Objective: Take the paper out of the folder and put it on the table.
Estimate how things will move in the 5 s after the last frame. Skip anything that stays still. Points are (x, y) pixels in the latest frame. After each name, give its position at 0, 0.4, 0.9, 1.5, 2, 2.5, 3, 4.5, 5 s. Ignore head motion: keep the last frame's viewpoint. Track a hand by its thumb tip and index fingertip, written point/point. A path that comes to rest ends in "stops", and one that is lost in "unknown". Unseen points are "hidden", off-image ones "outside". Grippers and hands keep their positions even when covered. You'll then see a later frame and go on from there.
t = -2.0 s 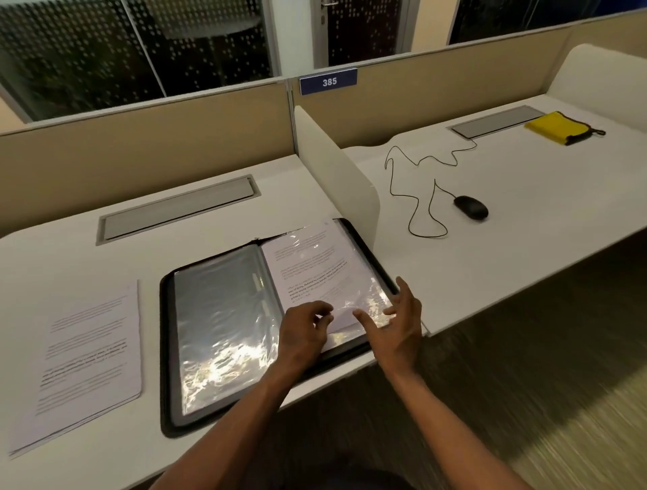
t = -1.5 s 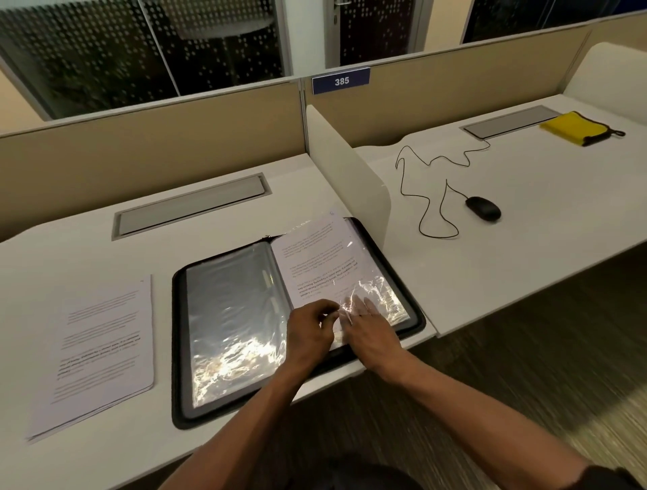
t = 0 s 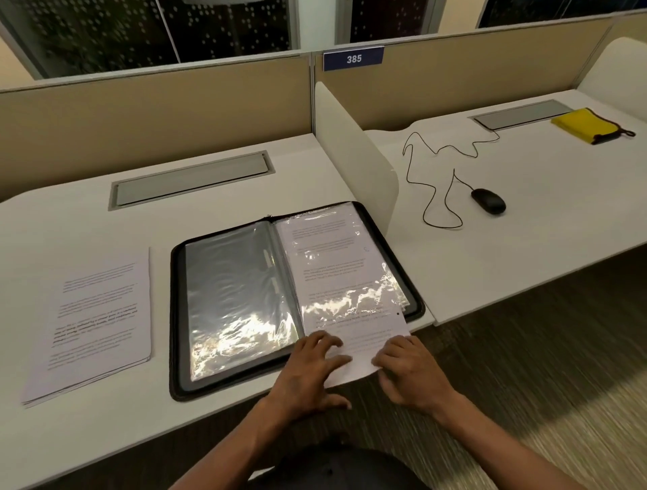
printed paper sheet: (346, 308) (350, 317) (361, 368) (297, 406) (144, 346) (87, 323) (93, 322) (100, 320) (100, 320)
clear plastic sleeve: (339, 265) (339, 265) (339, 265) (339, 265) (339, 265) (339, 265) (339, 265) (238, 292) (237, 296)
left hand: (350, 390)/(348, 354) (360, 391)/(362, 377) (323, 378)/(317, 353) (244, 396)/(253, 361) (87, 357)/(85, 330) (36, 365)/(36, 339) (51, 376)/(43, 350) (221, 310)/(193, 289) (291, 314)/(284, 290)
right hand: (379, 376)/(376, 361) (411, 338)/(417, 327) (424, 391)/(425, 373) (371, 453)/(365, 386) (200, 373)/(182, 350) (139, 329)/(131, 314) (138, 333)/(148, 314) (285, 315)/(293, 278) (354, 308)/(365, 281)

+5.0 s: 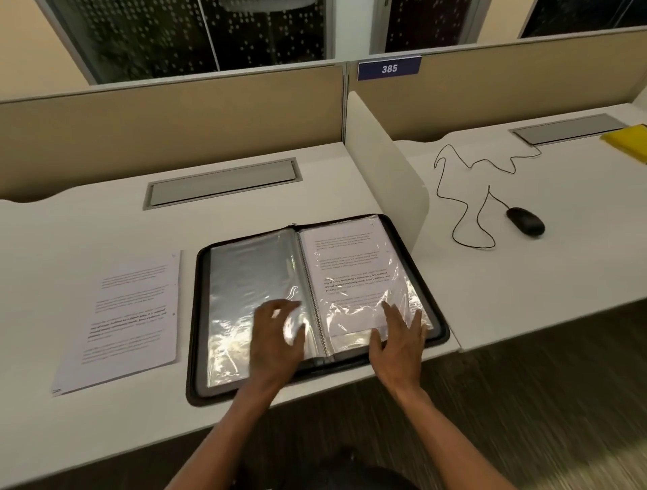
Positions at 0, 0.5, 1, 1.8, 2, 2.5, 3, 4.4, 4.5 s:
printed paper sheet: (359, 278) (357, 275) (359, 274) (368, 329) (370, 334) (391, 368) (412, 413) (126, 316) (127, 319)
left hand: (310, 329)/(304, 304) (365, 312)/(364, 303) (352, 314)/(353, 308) (345, 377)/(329, 353) (345, 379)/(331, 350) (358, 399)/(349, 374) (334, 391)/(343, 385) (82, 344)/(76, 330) (77, 343)/(71, 331)
right hand: (375, 327)/(388, 300) (385, 320)/(403, 288) (374, 340)/(362, 308) (386, 399)/(384, 390) (380, 407)/(387, 384) (439, 377)/(442, 346) (465, 402)/(454, 387) (155, 309)/(166, 295) (177, 303)/(182, 290)

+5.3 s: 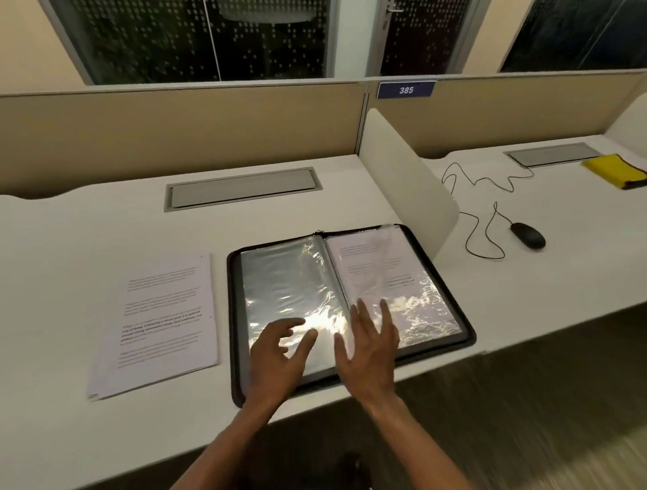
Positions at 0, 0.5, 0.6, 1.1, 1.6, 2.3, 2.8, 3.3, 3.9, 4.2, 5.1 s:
printed paper sheet: (390, 283) (390, 283) (390, 283) (390, 283) (394, 279) (394, 279) (395, 289) (400, 320) (413, 356) (428, 380) (339, 339)
clear plastic sleeve: (384, 283) (300, 306) (301, 307) (306, 308) stops
left hand: (314, 332)/(305, 319) (278, 344)/(252, 315) (264, 352)/(241, 323) (405, 341)/(395, 317) (437, 333)/(424, 311) (406, 313)/(410, 312) (408, 321)/(400, 310) (404, 391)/(405, 367) (431, 405)/(414, 379) (406, 396)/(389, 372) (281, 363)/(267, 327)
right hand: (338, 333)/(354, 304) (375, 343)/(382, 324) (410, 334)/(431, 310) (429, 317)/(431, 302) (455, 302)/(463, 285) (416, 345)/(406, 321) (416, 332)/(420, 328) (438, 385)/(436, 382) (467, 379)/(471, 369) (490, 408)/(488, 396) (385, 376)/(389, 358)

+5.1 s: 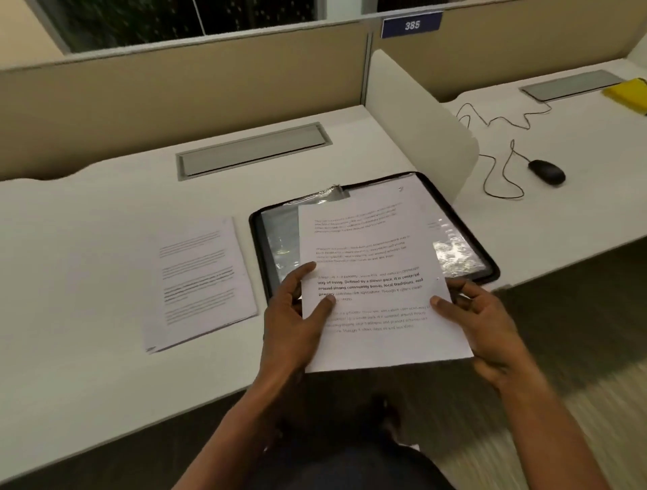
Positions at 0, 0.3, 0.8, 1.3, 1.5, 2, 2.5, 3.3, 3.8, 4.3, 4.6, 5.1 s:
printed paper sheet: (372, 278) (245, 271) (204, 283) stops
printed paper sheet: (437, 227) (437, 227) (437, 227) (437, 227) (437, 227) (437, 227) (437, 227) (419, 227) (424, 223) (423, 224) (423, 227) (429, 257)
clear plastic sleeve: (440, 232) (440, 232) (440, 232) (440, 232) (440, 232) (416, 227) (329, 255) (324, 260) stops
clear plastic sleeve: hidden hidden hidden hidden hidden hidden (430, 227) (426, 230) (427, 228) (423, 230) (421, 230) (413, 231)
left hand: (323, 298)/(306, 268) (198, 298)/(190, 280) (155, 317)/(154, 294) (175, 311)/(161, 299) (240, 315)/(231, 300) (359, 262)/(348, 252) (331, 273)/(307, 252) (447, 275)/(438, 251) (437, 262)/(436, 252) (438, 258)/(438, 253) (434, 260)/(435, 252) (447, 309)/(432, 286)
right hand: (421, 303)/(424, 287) (290, 285)/(297, 278) (238, 283)/(249, 273) (341, 255)/(361, 240) (421, 268)/(448, 250) (382, 268)/(390, 239) (417, 266)/(419, 249) (463, 251)/(495, 228) (466, 246)/(495, 224) (438, 288)/(430, 256) (443, 274)/(439, 261) (461, 299)/(459, 305)

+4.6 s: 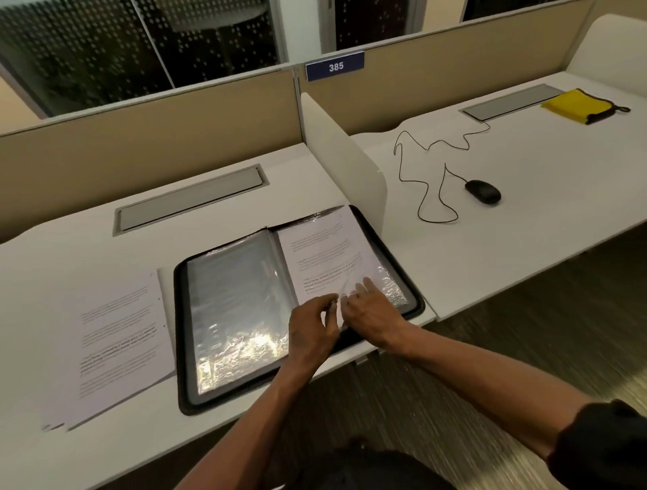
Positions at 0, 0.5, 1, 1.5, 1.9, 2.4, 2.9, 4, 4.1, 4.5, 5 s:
printed paper sheet: (334, 267) (339, 299) (353, 318) (367, 340) (413, 366) (352, 367) (166, 352) (117, 345) stops
clear plastic sleeve: (337, 269) (331, 270) (331, 270) (331, 270) (331, 270) (331, 270) (331, 270) (331, 270) (331, 270) (331, 270) (322, 268)
left hand: (336, 304)/(338, 295) (349, 357)/(338, 331) (364, 401)/(364, 375) (336, 361)/(319, 342) (363, 345)/(361, 342) (314, 342)/(344, 344) (84, 364)/(104, 330) (66, 365)/(59, 345) (67, 364)/(55, 347) (141, 359)/(130, 336) (243, 326)/(235, 306)
right hand: (361, 314)/(355, 301) (372, 343)/(372, 348) (390, 332)/(402, 310) (410, 342)/(412, 307) (417, 339)/(411, 287) (313, 329)/(294, 293) (156, 319)/(142, 299) (131, 359)/(148, 333) (130, 358)/(145, 335) (322, 308)/(354, 287) (303, 310)/(322, 283)

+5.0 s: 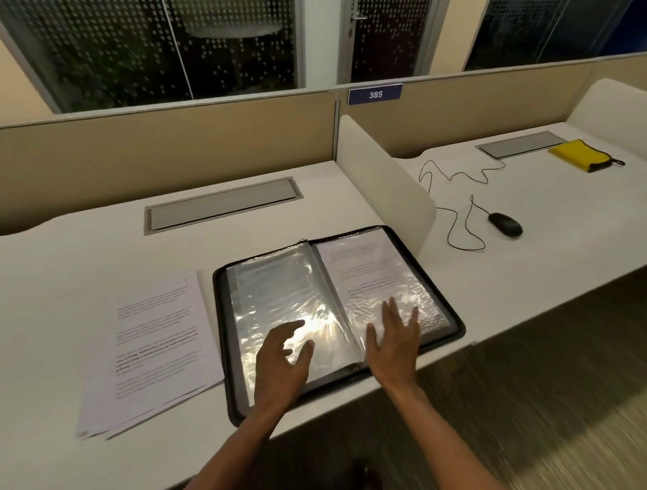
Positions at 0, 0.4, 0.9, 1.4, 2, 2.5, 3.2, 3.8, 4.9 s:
printed paper sheet: (379, 285) (379, 285) (379, 285) (380, 278) (381, 275) (385, 276) (381, 288) (397, 333) (449, 415)
clear plastic sleeve: (378, 286) (302, 296) (293, 315) (296, 320) stops
left hand: (314, 338)/(307, 318) (315, 303)/(284, 281) (270, 351)/(248, 317) (413, 338)/(402, 311) (409, 323)/(411, 322) (403, 317)/(405, 316) (402, 323)/(401, 317) (386, 363)/(371, 353) (433, 423)/(419, 404)
right hand: (365, 326)/(382, 300) (311, 388)/(301, 361) (414, 327)/(430, 303) (417, 315)/(438, 289) (426, 299)/(443, 283) (423, 333)/(412, 322) (411, 332)/(407, 325) (441, 380)/(435, 379) (490, 408)/(485, 389)

